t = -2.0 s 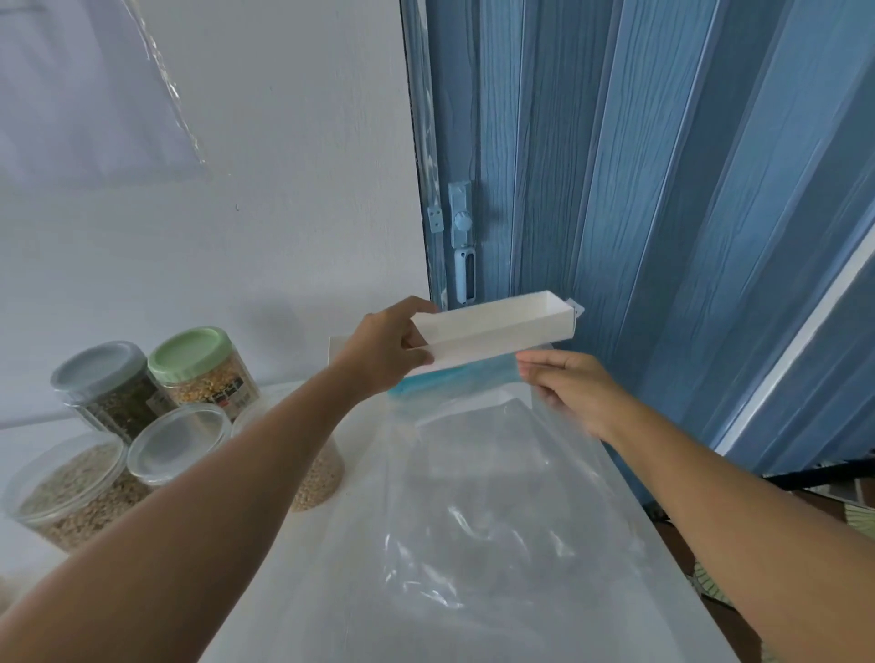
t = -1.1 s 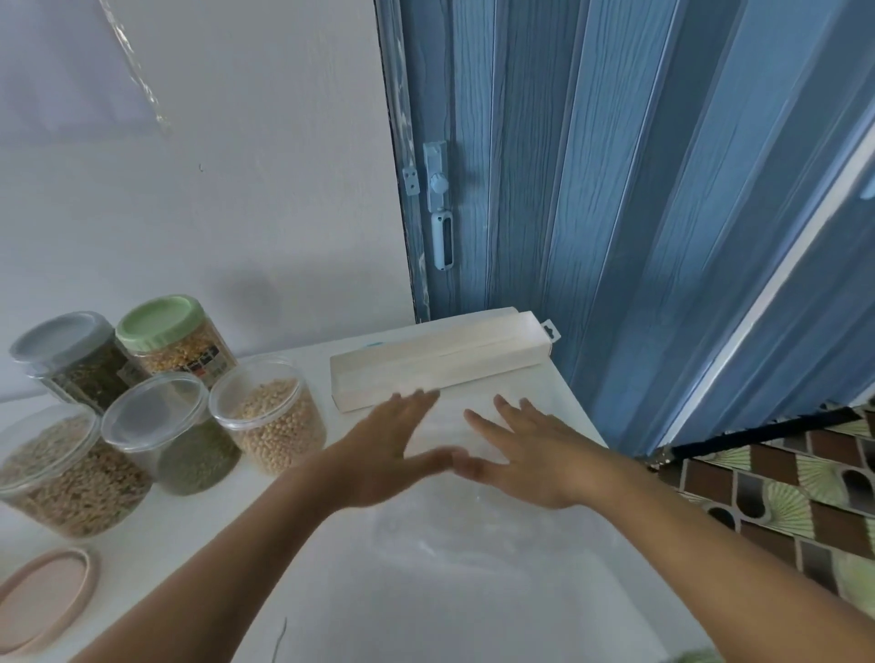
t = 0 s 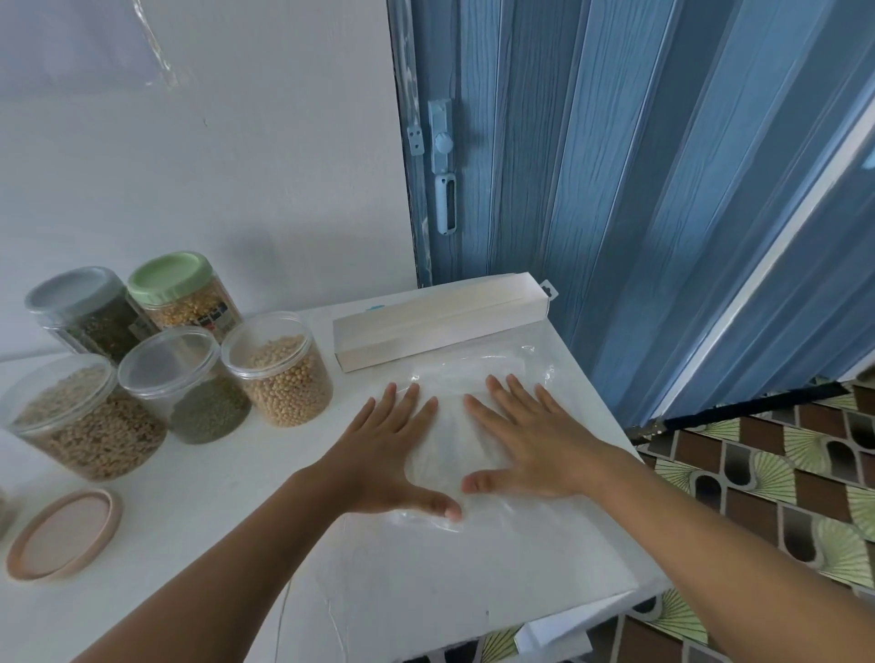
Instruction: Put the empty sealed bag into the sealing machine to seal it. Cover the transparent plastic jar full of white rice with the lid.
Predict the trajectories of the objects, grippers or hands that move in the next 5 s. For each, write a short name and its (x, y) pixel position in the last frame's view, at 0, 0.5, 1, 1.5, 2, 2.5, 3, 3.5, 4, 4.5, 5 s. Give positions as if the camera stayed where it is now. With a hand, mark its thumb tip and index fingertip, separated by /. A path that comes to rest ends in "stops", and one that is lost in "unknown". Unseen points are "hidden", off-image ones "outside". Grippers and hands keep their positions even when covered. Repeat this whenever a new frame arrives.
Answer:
round pink lid: (63, 535) (63, 535) (63, 535) (63, 535) (48, 536) outside outside outside outside stops
left hand: (457, 512)/(434, 394) (459, 514)/(434, 394) (336, 427)/(305, 344) outside outside outside outside outside outside outside outside
right hand: (464, 483)/(470, 392) (465, 473)/(469, 391) (371, 437)/(367, 363) outside outside/(42, 492) outside outside outside outside outside outside

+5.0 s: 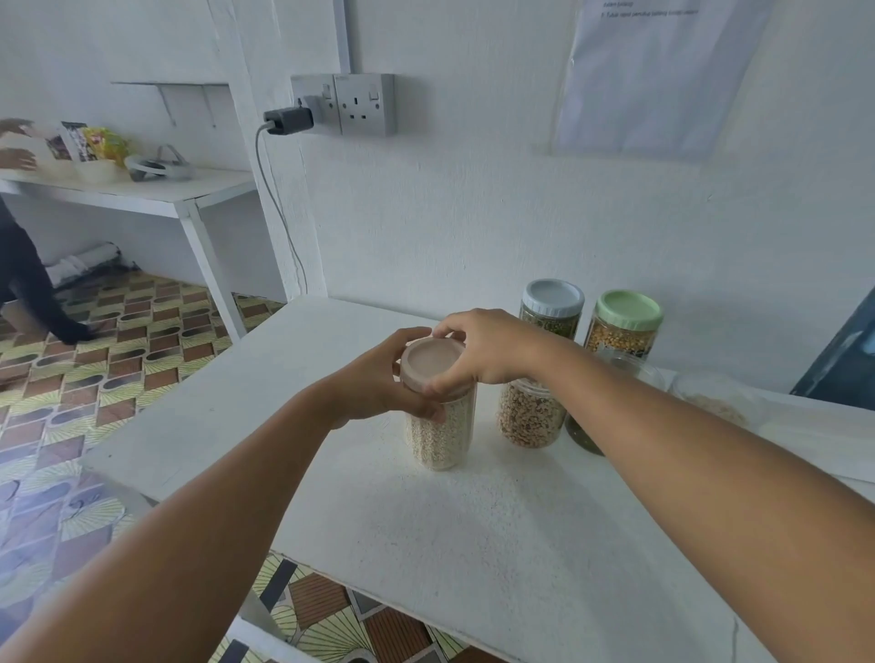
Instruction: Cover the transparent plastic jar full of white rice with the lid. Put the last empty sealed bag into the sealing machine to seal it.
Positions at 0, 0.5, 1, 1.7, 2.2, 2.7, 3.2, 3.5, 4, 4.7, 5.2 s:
tall clear jar of white rice: (439, 418) (440, 417) (444, 415) (444, 415) (446, 416) (473, 438) (624, 484) (666, 489) (672, 489) (690, 478) (710, 456)
round pink lid: (435, 361) (438, 360) (443, 360) (444, 360) (446, 360) (474, 379) (641, 423) (685, 430) (692, 428) (721, 417) (752, 400)
short clear jar of soybeans: (715, 409) (715, 409) (715, 409) (715, 409) (715, 409) (715, 409) (715, 409) (715, 409) (707, 425) (785, 523) (793, 551)
left hand: (438, 418)/(438, 338) (439, 418)/(442, 344) (444, 417)/(448, 347) (445, 417)/(451, 347) (444, 419)/(453, 357) (470, 443)/(479, 376) (636, 497)/(651, 416) (710, 509)/(692, 403) (713, 483)/(712, 415) (755, 475)/(727, 407) (775, 447)/(753, 395)
right hand: (422, 390)/(431, 335) (411, 381)/(457, 342) (432, 378)/(460, 334) (418, 386)/(468, 342) (421, 385)/(463, 340) (450, 406)/(487, 359) (623, 451)/(655, 395) (728, 403)/(718, 386) (703, 430)/(708, 385) (789, 529)/(801, 469) (803, 568)/(811, 493)

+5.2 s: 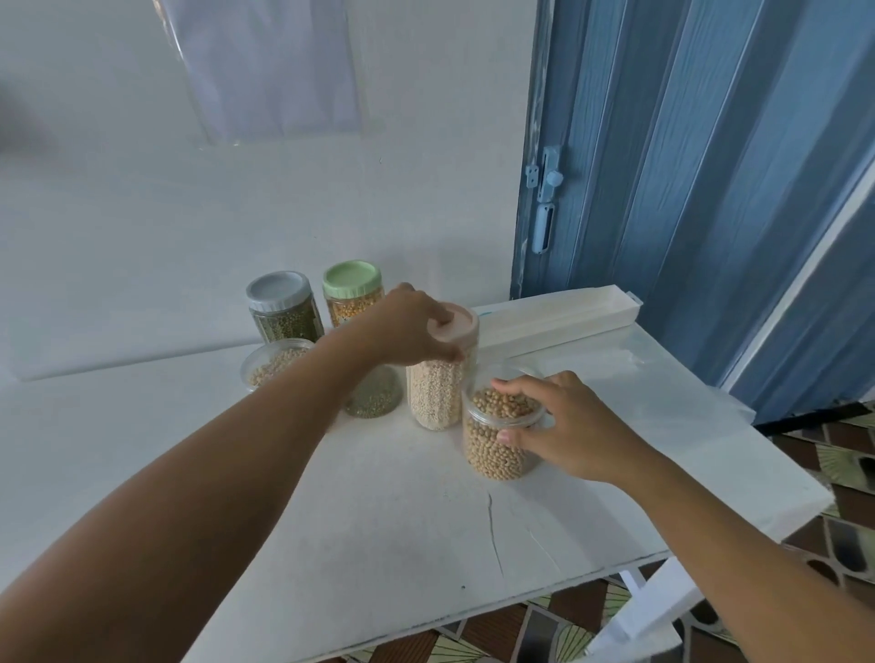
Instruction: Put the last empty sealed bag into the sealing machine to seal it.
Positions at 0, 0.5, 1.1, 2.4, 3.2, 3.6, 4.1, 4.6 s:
long white cardboard box: (550, 323) (550, 323) (550, 323) (545, 326) (525, 341) (527, 351) stops
clear zip bag with blue strip: (622, 385) (622, 385) (622, 385) (622, 385) (622, 385) (622, 385) (598, 390) (603, 378)
tall clear jar of white rice: (439, 379) (442, 341) (424, 304) (419, 293) stops
round pink lid: (447, 323) (445, 298) (426, 271) (417, 268) stops
short clear jar of soybeans: (502, 424) (474, 414) (438, 372) (396, 337) stops
left hand: (463, 354)/(449, 318) (455, 328)/(446, 292) (433, 297)/(422, 274) (530, 324)/(515, 290) (510, 311)/(503, 300) (512, 321)/(498, 302) (521, 314)/(519, 316) (529, 310)/(525, 310)
right hand: (500, 435)/(492, 377) (476, 423)/(466, 366) (437, 372)/(429, 326) (553, 330)/(551, 298) (565, 328)/(543, 288) (565, 332)/(543, 313) (568, 333)/(560, 340) (575, 328)/(568, 336)

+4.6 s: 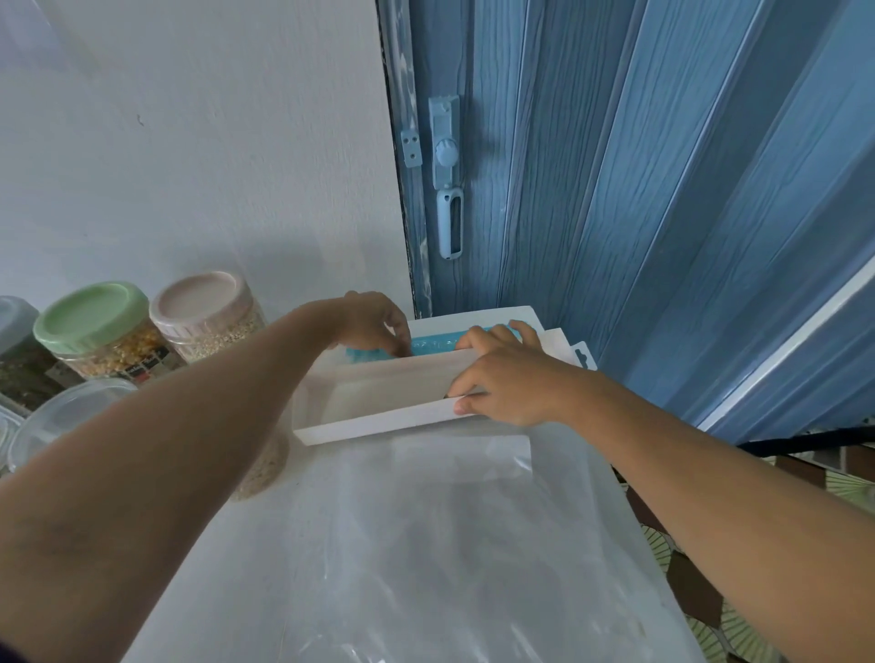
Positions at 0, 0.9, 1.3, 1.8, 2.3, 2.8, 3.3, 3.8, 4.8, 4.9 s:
long white cardboard box: (432, 390) (441, 407) (446, 409) (450, 431) (458, 483) (458, 515) (466, 587) (473, 654) (536, 458) (531, 430)
clear zip bag with blue strip: (458, 499) (467, 488) (472, 491) (471, 494) (473, 434) (467, 445) (466, 467) (467, 480) (467, 508) (462, 500)
left hand: (410, 349)/(407, 347) (416, 368)/(412, 320) (423, 373)/(442, 368) (417, 383)/(432, 369) (430, 389)/(434, 366) (453, 431)/(439, 371) (448, 425)/(438, 370) (440, 420)/(437, 369) (409, 373)/(413, 335) (388, 379)/(390, 339)
right hand: (450, 397)/(446, 403) (458, 414)/(458, 423) (460, 419)/(461, 427) (467, 440)/(472, 452) (480, 500)/(474, 498) (491, 519)/(480, 531) (510, 599)/(500, 603) (516, 656)/(502, 658) (550, 479)/(555, 480) (544, 449)/(542, 455)

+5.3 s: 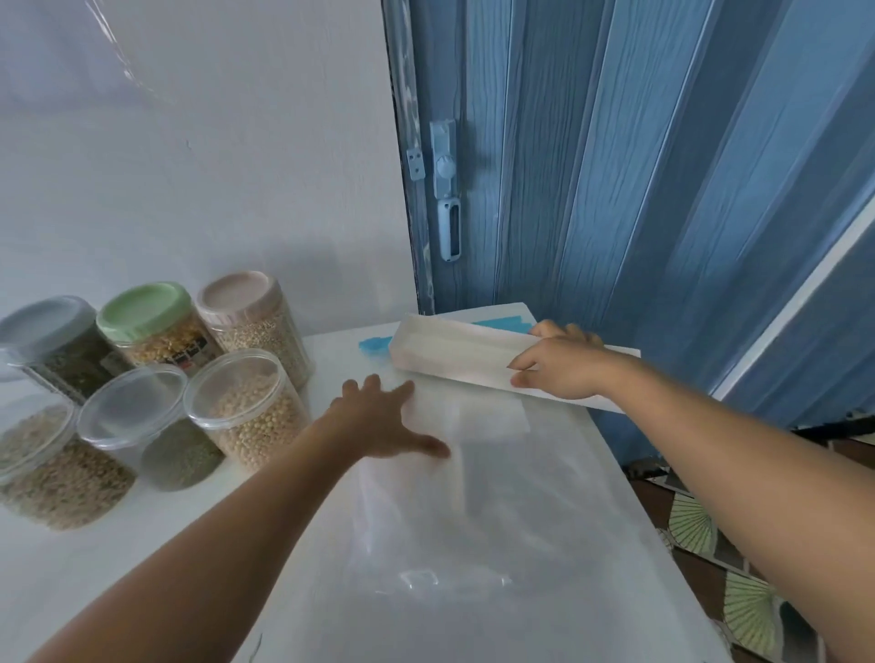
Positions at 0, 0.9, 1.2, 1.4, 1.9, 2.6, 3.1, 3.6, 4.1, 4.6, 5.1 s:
long white cardboard box: (509, 361) (490, 312) (470, 318) (451, 321) (439, 326) stops
clear zip bag with blue strip: (462, 458) (472, 461) (478, 480) (478, 482) (476, 479) (472, 486) (472, 486) (472, 486) (472, 486) (470, 499) (459, 498)
left hand: (448, 447)/(409, 380) (422, 397)/(389, 341) (426, 422)/(396, 357) (424, 425)/(395, 360) (425, 426)/(394, 361) (428, 388)/(410, 347) (453, 469)/(423, 394) (470, 580)/(464, 503) outside/(462, 587) (439, 601)/(431, 594) (422, 607)/(429, 477)
right hand: (511, 374)/(501, 378) (490, 324)/(483, 335) (472, 329)/(464, 335) (456, 332)/(449, 336) (449, 334)/(440, 328) (466, 406)/(457, 377) (473, 463)/(478, 393) (491, 554)/(471, 471) (494, 546)/(484, 472) (530, 657)/(485, 526) (529, 545)/(528, 532)

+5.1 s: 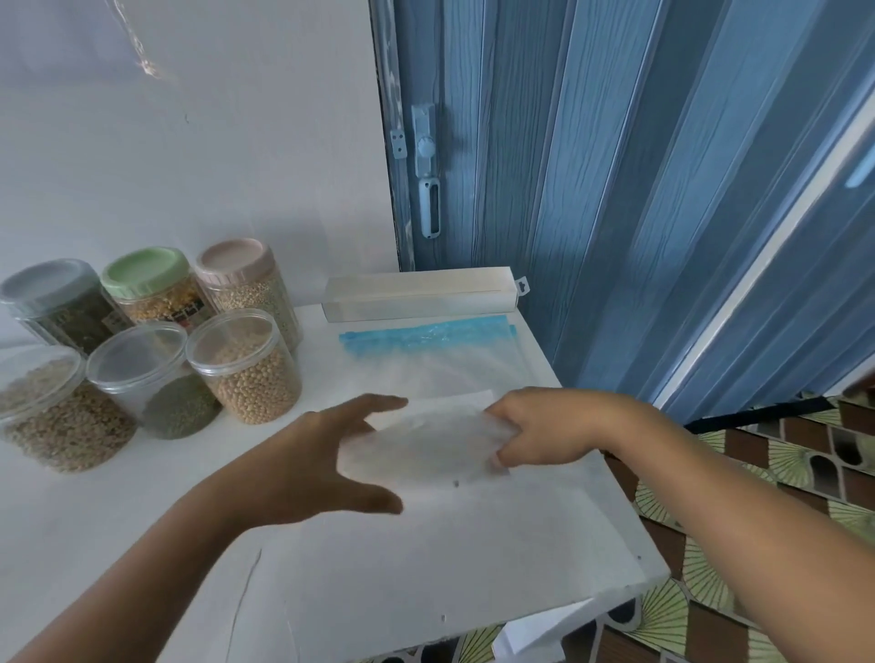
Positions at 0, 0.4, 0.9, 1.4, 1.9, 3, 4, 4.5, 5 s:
clear zip bag with blue strip: (435, 417) (413, 389) (423, 366) (424, 375) (423, 369) (420, 374) (424, 362) (417, 364) (429, 356)
left hand: (403, 503)/(410, 406) (360, 402)/(362, 354) (360, 359)/(319, 334) (357, 370)/(327, 326) (410, 377)/(402, 330) (410, 385)/(399, 337) (398, 386)/(384, 382) (383, 357)/(385, 357) (400, 339)/(391, 307)
right hand: (495, 465)/(495, 458) (463, 382)/(459, 320) (472, 338)/(511, 299) (464, 346)/(500, 294) (434, 361)/(436, 321) (424, 407)/(426, 368) (450, 379)/(466, 394) (460, 359)/(467, 352) (463, 349)/(478, 340)

